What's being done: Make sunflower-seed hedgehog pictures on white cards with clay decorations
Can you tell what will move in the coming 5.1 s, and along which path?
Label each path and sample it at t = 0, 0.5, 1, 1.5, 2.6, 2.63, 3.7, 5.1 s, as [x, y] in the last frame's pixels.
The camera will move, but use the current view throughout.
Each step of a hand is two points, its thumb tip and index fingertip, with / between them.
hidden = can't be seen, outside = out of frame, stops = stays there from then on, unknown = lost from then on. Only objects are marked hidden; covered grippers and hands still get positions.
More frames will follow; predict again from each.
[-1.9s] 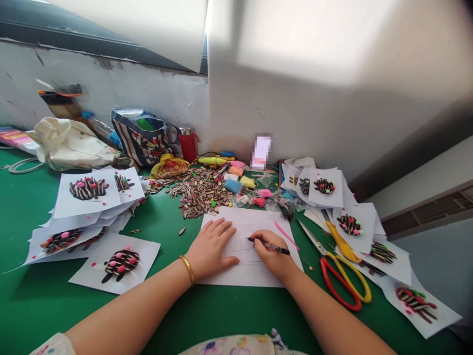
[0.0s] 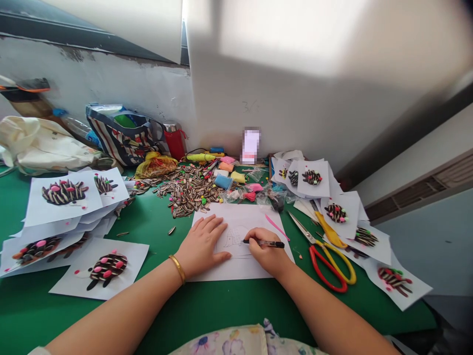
right hand: [253, 240]/[245, 242] [253, 238]/[245, 239] [247, 233]/[242, 229] [249, 233]/[243, 230] [252, 236]/[244, 235] [251, 236]/[244, 235] [254, 239]/[247, 239] [249, 232]/[243, 228]

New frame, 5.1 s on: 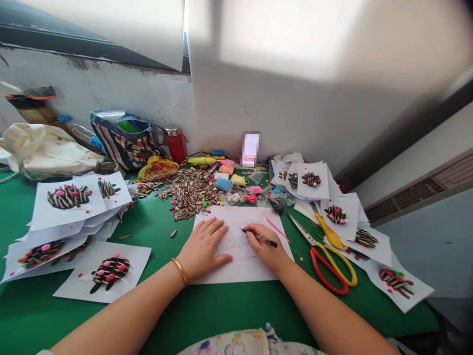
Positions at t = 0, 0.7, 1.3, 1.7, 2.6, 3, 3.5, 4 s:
black pen: [262, 238] [264, 239] [266, 240] [268, 241] [269, 243] [271, 243] [267, 240] [265, 239]
right hand: [250, 234]/[244, 230] [252, 235]/[246, 233] [254, 237]/[247, 236] [256, 237]/[249, 237] [258, 239]/[250, 240] [259, 239]/[252, 240] [256, 234]/[249, 231] [254, 234]/[248, 232]

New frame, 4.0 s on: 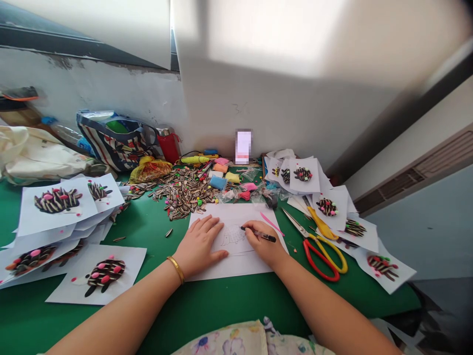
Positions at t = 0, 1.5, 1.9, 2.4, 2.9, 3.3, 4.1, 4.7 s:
black pen: [259, 234] [264, 234] [266, 236] [263, 234] [264, 234] [264, 235] [272, 232] [267, 234]
right hand: [249, 230]/[243, 228] [253, 233]/[246, 233] [255, 232]/[249, 234] [252, 229]/[246, 228] [253, 230]/[246, 228] [253, 231]/[246, 231] [258, 227]/[252, 229] [266, 229]/[256, 214]

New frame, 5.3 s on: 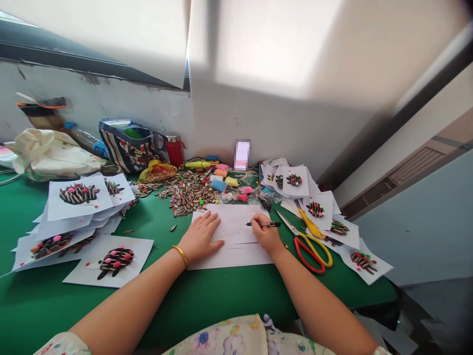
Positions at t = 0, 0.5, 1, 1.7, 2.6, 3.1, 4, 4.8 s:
black pen: [265, 225] [263, 224] [263, 224] [252, 230] [250, 214] stops
clear plastic bag of white clay: [228, 197] [228, 197] [228, 197] [228, 197] [226, 205] [219, 213] [227, 223] [226, 222]
right hand: [253, 221]/[252, 226] [252, 222]/[251, 226] [251, 221]/[248, 223] [256, 227]/[243, 220] [234, 200]/[231, 201] [228, 212]/[228, 213] [230, 232]/[228, 212] [231, 225]/[229, 216]

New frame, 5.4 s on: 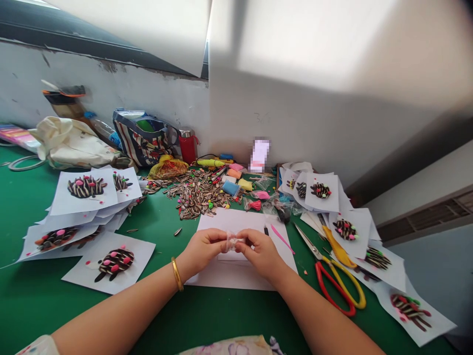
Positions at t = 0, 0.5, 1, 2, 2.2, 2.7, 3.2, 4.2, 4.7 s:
clear plastic bag of white clay: [233, 243] [232, 239] [237, 231] [241, 230] [237, 234] [234, 237] stops
left hand: [234, 243]/[234, 242] [236, 244]/[235, 241] [223, 236]/[233, 229] [228, 238]/[237, 228] [231, 237]/[233, 237] [232, 242]/[235, 237] [233, 244]/[237, 242] [236, 245]/[235, 245] [232, 240]/[234, 240]
right hand: [237, 244]/[236, 240] [239, 241]/[235, 241] [244, 235]/[243, 223] [244, 236]/[243, 223] [243, 239]/[242, 226] [243, 241]/[241, 240] [238, 240]/[243, 241] [238, 245]/[237, 245] [234, 243]/[238, 241]

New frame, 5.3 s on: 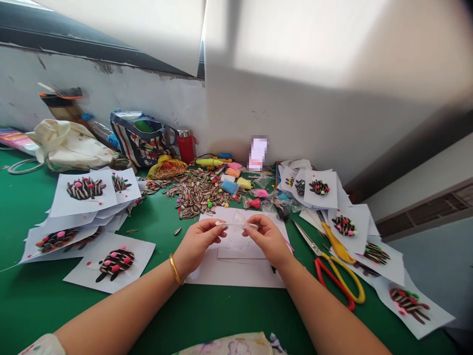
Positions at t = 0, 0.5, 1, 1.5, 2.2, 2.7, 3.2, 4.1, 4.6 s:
black pen: [273, 267] [273, 267] [273, 267] [273, 267] [269, 229] [283, 238] stops
clear plastic bag of white clay: [238, 223] [235, 228] [241, 223] [257, 214] stops
small piece of white clay: [220, 224] [218, 224] [217, 222] [216, 225] [220, 225] [222, 233] [232, 241] [234, 242] [236, 242]
left hand: [225, 226]/[226, 226] [224, 227]/[222, 220] [221, 223]/[220, 217] [219, 223]/[220, 223] [222, 225]/[224, 221] [223, 224]/[227, 238] [234, 237]/[234, 246] [234, 239]/[233, 251] [235, 243]/[233, 251]
right hand: [246, 228]/[248, 224] [244, 231]/[243, 228] [250, 223]/[248, 220] [263, 215]/[260, 213] [271, 231]/[265, 229] [238, 242]/[233, 233] [234, 243]/[229, 237] [234, 244]/[229, 237] [232, 247]/[227, 238]

